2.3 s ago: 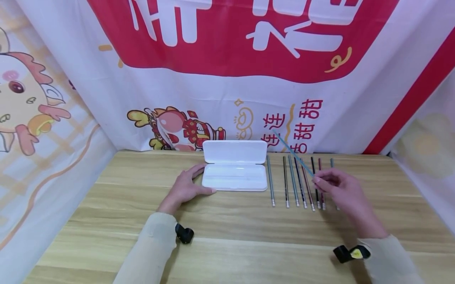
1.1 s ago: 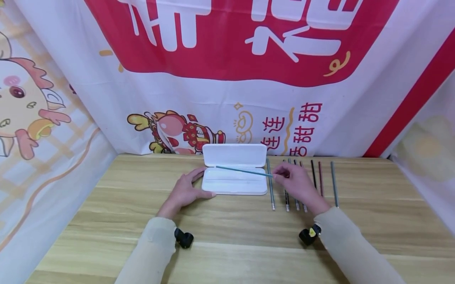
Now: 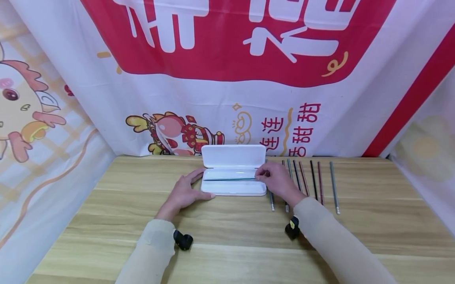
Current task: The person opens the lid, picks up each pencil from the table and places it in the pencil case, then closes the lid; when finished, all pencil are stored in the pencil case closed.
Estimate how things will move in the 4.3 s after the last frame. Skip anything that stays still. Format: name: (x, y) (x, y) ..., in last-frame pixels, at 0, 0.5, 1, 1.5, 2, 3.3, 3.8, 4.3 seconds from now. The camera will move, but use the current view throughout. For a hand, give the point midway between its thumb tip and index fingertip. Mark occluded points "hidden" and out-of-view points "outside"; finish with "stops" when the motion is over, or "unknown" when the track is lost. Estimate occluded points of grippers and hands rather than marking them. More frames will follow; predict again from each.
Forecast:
right hand: (253, 176) (252, 178) (252, 177) (257, 175) (273, 178) (320, 202) (332, 204) (334, 204)

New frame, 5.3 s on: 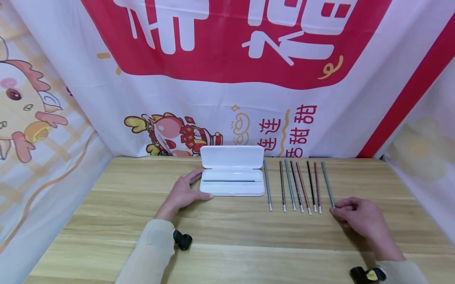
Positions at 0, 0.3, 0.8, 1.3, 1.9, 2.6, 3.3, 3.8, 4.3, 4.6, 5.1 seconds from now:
teal striped pencil: (328, 187) (328, 187) (328, 187) (328, 186) (329, 185) (330, 174) (306, 167) (275, 167) (252, 169) (244, 169) (233, 174)
right hand: (330, 207) (330, 208) (331, 208) (332, 208) (334, 205) (333, 199) (316, 194) (293, 188) (274, 179) (267, 176) (255, 173)

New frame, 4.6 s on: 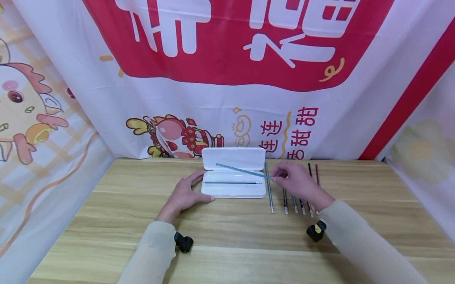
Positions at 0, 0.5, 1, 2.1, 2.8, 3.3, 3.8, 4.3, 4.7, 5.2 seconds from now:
teal striped pencil: (245, 171) (234, 177) (233, 179) stops
red striped pencil: (318, 177) (318, 177) (318, 177) (318, 177) (318, 177) (318, 177) (318, 177) (318, 177) (325, 188) (326, 188)
right hand: (269, 178) (257, 175) (253, 176) (252, 179) (253, 178) (264, 172) (293, 185) (317, 202) (319, 206) (319, 206)

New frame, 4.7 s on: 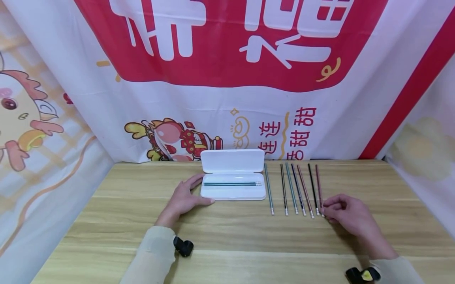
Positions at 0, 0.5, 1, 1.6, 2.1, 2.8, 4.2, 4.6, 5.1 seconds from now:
red striped pencil: (319, 189) (320, 190) (320, 191) (318, 191) (321, 189) (325, 173) (248, 181) (241, 177) (235, 179)
right hand: (320, 206) (319, 207) (321, 210) (323, 213) (325, 210) (331, 197) (274, 184) (264, 177) (256, 176)

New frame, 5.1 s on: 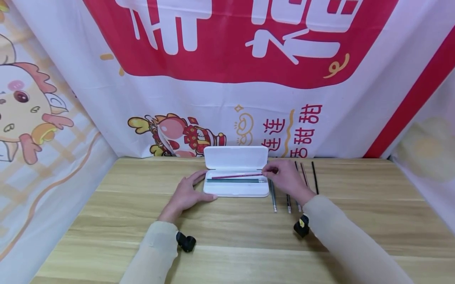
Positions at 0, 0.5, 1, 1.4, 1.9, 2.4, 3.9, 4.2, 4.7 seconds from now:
right hand: (260, 173) (256, 172) (254, 174) (253, 175) (253, 176) (253, 176) (269, 165) (282, 166) (302, 180)

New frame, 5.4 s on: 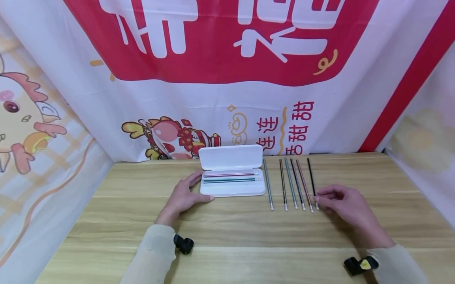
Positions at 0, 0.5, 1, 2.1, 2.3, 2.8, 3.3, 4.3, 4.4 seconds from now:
black striped pencil: (313, 183) (312, 183) (312, 183) (311, 182) (313, 182) (311, 182) (312, 173) (283, 163) (277, 163)
right hand: (312, 196) (313, 198) (314, 200) (316, 201) (315, 202) (318, 199) (321, 193) (299, 182) (296, 182)

